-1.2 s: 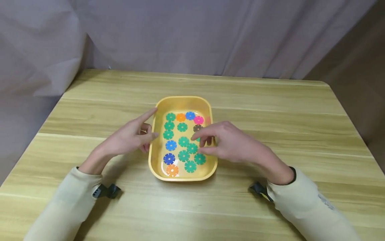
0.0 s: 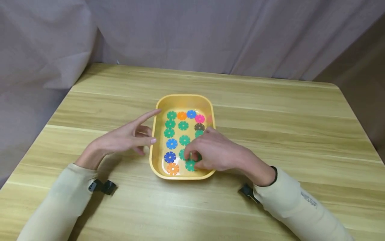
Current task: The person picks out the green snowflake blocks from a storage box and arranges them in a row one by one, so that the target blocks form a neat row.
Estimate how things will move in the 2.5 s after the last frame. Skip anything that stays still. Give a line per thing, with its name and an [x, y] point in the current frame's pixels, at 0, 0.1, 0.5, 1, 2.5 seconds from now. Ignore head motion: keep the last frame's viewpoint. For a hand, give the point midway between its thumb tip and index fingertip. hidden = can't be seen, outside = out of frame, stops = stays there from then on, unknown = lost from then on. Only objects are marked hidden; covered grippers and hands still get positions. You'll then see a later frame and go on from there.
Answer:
green snowflake block: [190, 165] [190, 165] [190, 165] [190, 165] [198, 132]

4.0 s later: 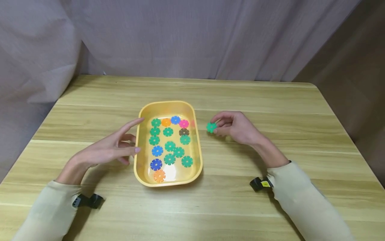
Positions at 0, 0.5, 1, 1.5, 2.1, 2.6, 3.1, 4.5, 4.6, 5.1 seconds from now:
right hand: [218, 128] [217, 131] [215, 132] [216, 133] [215, 129] [206, 130] [192, 148] [196, 163] stops

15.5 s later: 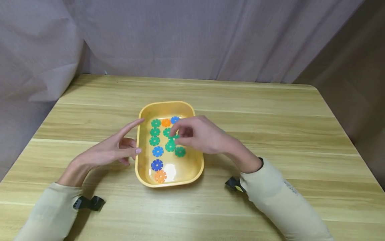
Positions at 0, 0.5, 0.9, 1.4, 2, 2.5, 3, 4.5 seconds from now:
green snowflake block: [174, 137] [202, 123] [219, 123] [227, 124] [231, 124] [233, 131] [232, 133] [229, 134]
right hand: [181, 141] [208, 124] [225, 123] [234, 123] [237, 124] [239, 131] [237, 133] [236, 133]

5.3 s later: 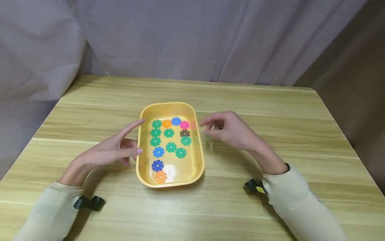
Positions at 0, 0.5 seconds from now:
right hand: [210, 130] [194, 137]

